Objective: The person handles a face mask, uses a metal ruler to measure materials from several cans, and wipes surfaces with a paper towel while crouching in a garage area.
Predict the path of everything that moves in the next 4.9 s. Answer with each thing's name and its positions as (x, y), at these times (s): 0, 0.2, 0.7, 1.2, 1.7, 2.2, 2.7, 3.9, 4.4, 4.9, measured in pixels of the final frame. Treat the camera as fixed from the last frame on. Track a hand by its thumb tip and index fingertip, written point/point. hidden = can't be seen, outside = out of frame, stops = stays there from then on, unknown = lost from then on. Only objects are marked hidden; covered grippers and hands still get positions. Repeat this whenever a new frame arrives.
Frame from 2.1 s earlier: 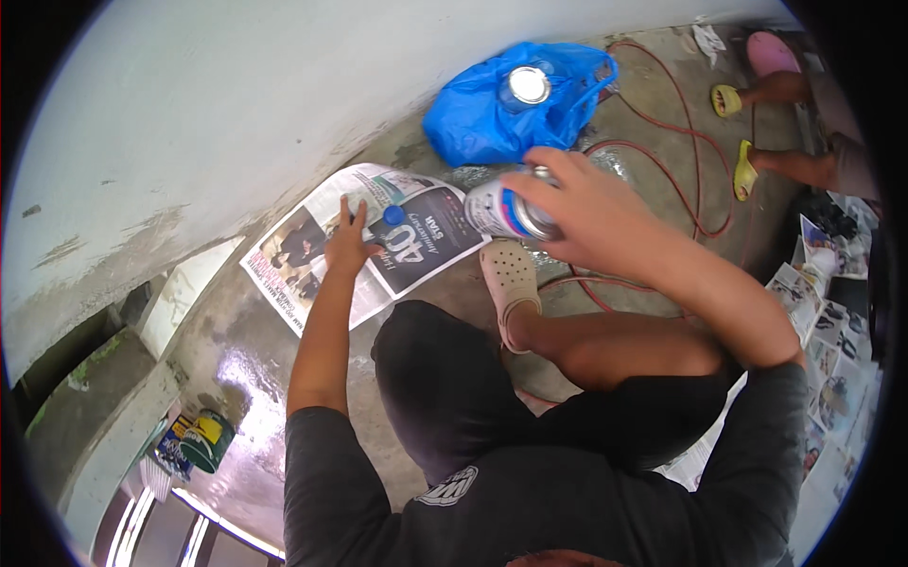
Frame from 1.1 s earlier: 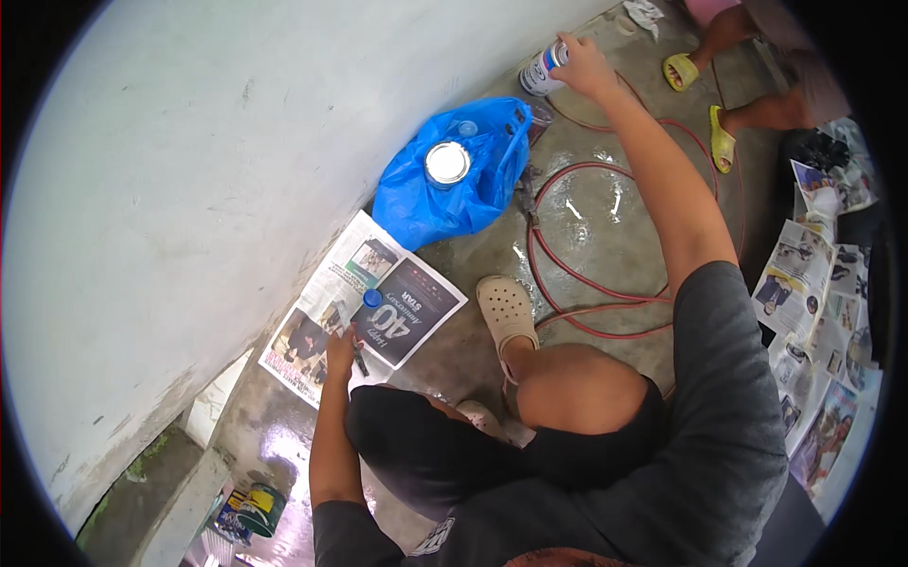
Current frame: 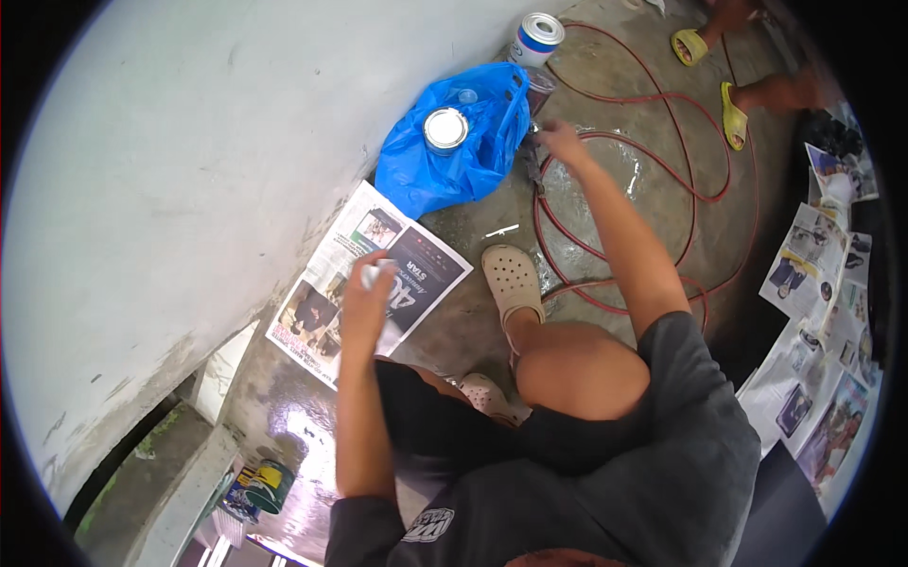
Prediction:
metal spray gun with cup: (535, 120) (534, 120) (502, 211) (435, 228) (447, 230) (462, 219) (454, 226) (363, 299) (363, 299) hidden
round spray gun cup lid: (538, 81) (536, 82) (492, 192) (417, 210) (428, 216) (437, 198) hidden (324, 294) stops
white face mask fabric: (377, 274) (425, 317) (358, 307) (407, 306) (431, 229) hidden hidden (352, 314) (324, 324) (378, 290)
left hand: (381, 271)/(372, 262) (420, 277)/(416, 271) (311, 292)/(315, 282) (422, 277)/(407, 271) (453, 235)/(406, 204) (460, 226)/(437, 195) (464, 219)/(431, 187) (306, 290)/(331, 288) (252, 306)/(272, 272) (337, 277)/(332, 250)
right hand: (536, 126)/(544, 117) (516, 144)/(521, 137) (528, 245)/(526, 233) (478, 246)/(475, 233) (480, 247)/(477, 234) (491, 234)/(487, 226) (488, 229)/(481, 215) (472, 346)/(444, 314) (373, 384)/(374, 340) (368, 292)/(381, 272)

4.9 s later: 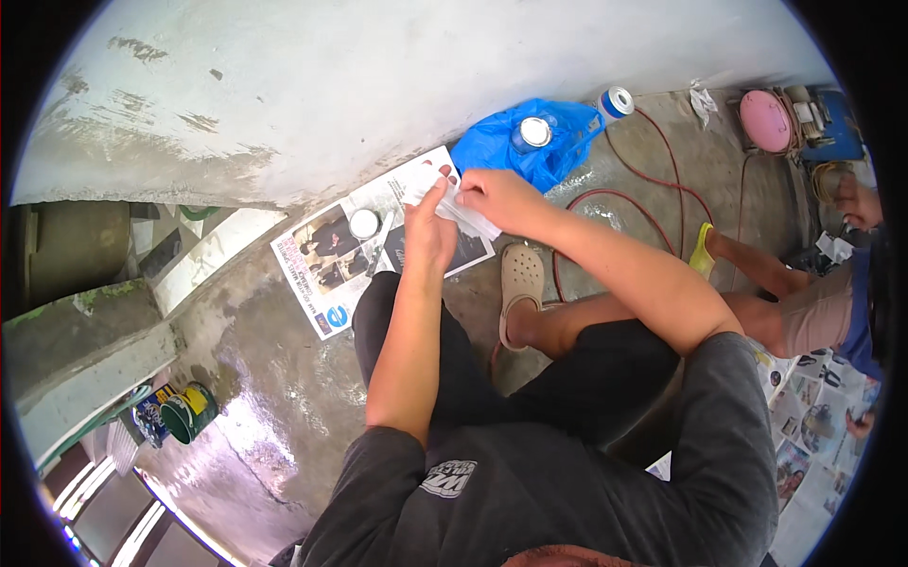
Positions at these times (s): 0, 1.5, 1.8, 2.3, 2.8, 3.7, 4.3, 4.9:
blue and white thinner can: (613, 105) (603, 113) (606, 113) (644, 159) (606, 200) (634, 237) (638, 235) (659, 223)
metal spray gun with cup: hidden (483, 207) (482, 203) (482, 180) (528, 166) (571, 206) (576, 207) (595, 182)
white face mask fabric: (460, 208) (496, 251) (499, 252) (490, 261) (509, 244) (541, 267) (547, 262) (571, 246)
left hand: (436, 180)/(431, 165) (500, 236)/(505, 237) (502, 236)/(506, 243) (494, 228)/(476, 219) (518, 213)/(467, 178) (557, 248)/(513, 192) (564, 244)/(523, 191) (586, 221)/(540, 181)
right hand: (457, 202)/(468, 196) (591, 106)/(621, 110) (596, 107)/(626, 113) (630, 166)/(661, 155) (590, 228)/(618, 182) (627, 269)/(636, 217) (634, 270)/(644, 224) (645, 246)/(668, 205)

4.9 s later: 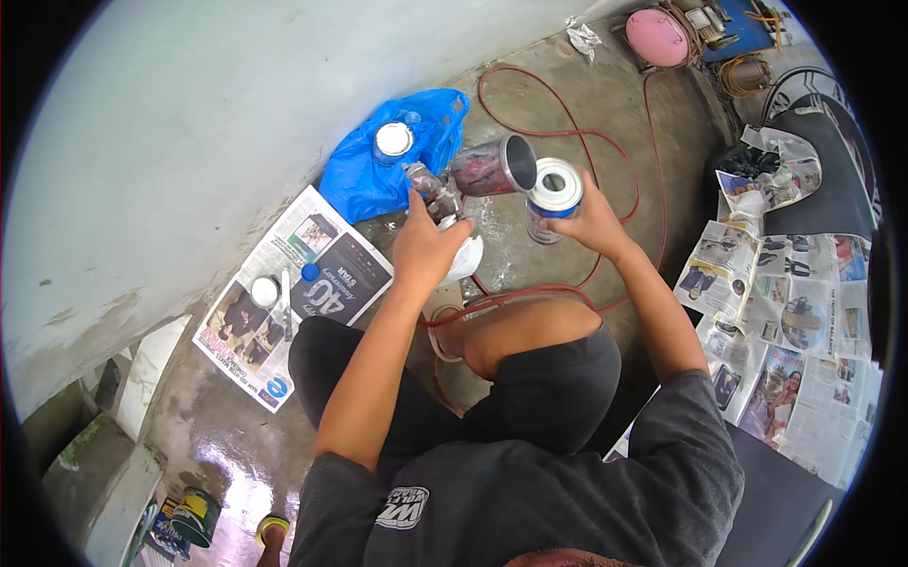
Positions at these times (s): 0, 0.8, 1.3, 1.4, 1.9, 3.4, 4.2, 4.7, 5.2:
blue and white thinner can: (552, 198) (490, 107) stops
metal spray gun with cup: (465, 177) (388, 249) (371, 237) (367, 236) (365, 234) stops
white face mask fabric: (463, 254) (431, 298) (430, 269) (428, 266) (429, 265) (378, 281) (420, 346) (382, 309) (388, 300)
small silver paint tin: (393, 142) (393, 142) (393, 142) (393, 142) (393, 142) (393, 137) (306, 321) (292, 335) (293, 335)
round paint tin lid: (393, 137) (393, 137) (393, 137) (393, 137) (393, 137) (396, 130) (315, 311) (301, 323) (303, 320)
left hand: (469, 223)/(409, 194) (418, 267)/(399, 257) (413, 239)/(401, 237) (411, 238)/(400, 237) (408, 236)/(398, 237) (371, 253)/(355, 244) (430, 297)/(433, 272) (364, 256)/(360, 240) (367, 250)/(360, 234)
right hand: (547, 223)/(562, 168) (473, 108)/(509, 102) (470, 121)/(498, 102) (478, 126)/(509, 112) (445, 221)/(453, 185) (389, 145)/(400, 116) (337, 319)/(304, 296) (320, 327)/(296, 300) (323, 324)/(298, 307)

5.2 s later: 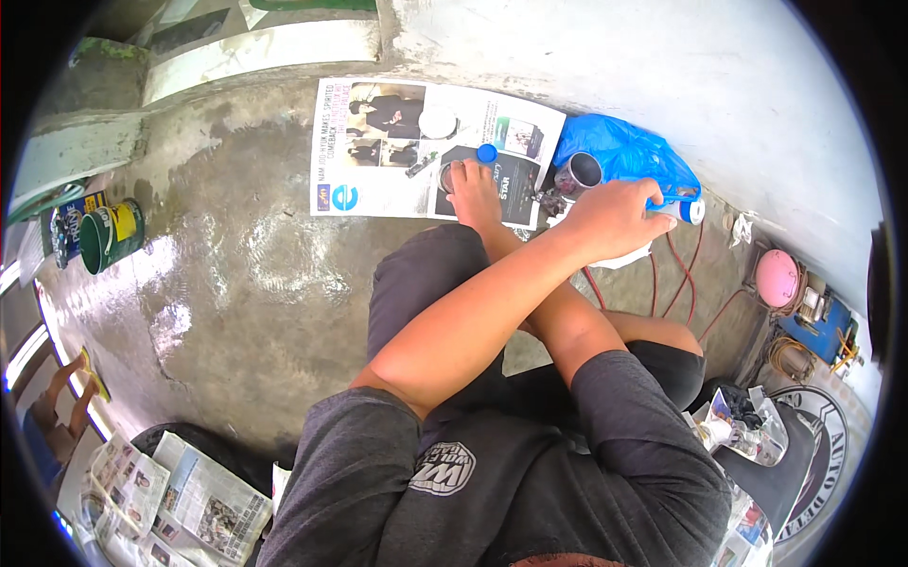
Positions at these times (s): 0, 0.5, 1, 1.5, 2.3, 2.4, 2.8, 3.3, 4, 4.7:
white face mask fabric: (620, 255) (614, 257) (606, 259) (549, 145) (523, 119) (535, 126) (556, 132) (574, 127) (574, 102) (573, 112)
small silver paint tin: (453, 179) (454, 179) (486, 180) stops
round paint tin lid: (453, 177) (461, 178) (494, 194) (500, 193) (513, 190) stops
left hand: (667, 223)/(649, 203) (668, 228)/(649, 206) (649, 235)/(629, 215) (550, 86)/(544, 94) (517, 83)/(510, 72) (530, 97)/(514, 77) (536, 109)/(524, 80) (556, 130)/(555, 100) (548, 106)/(542, 104) (556, 96)/(545, 99)
right hand: (451, 197)/(455, 164) (449, 188)/(472, 163) (508, 185)/(494, 189) (511, 162)/(505, 169) (551, 105)/(544, 108) (561, 106)/(553, 108) (594, 118)/(584, 115) (609, 125)/(603, 118) (613, 121)/(602, 121) (599, 134)/(586, 136)

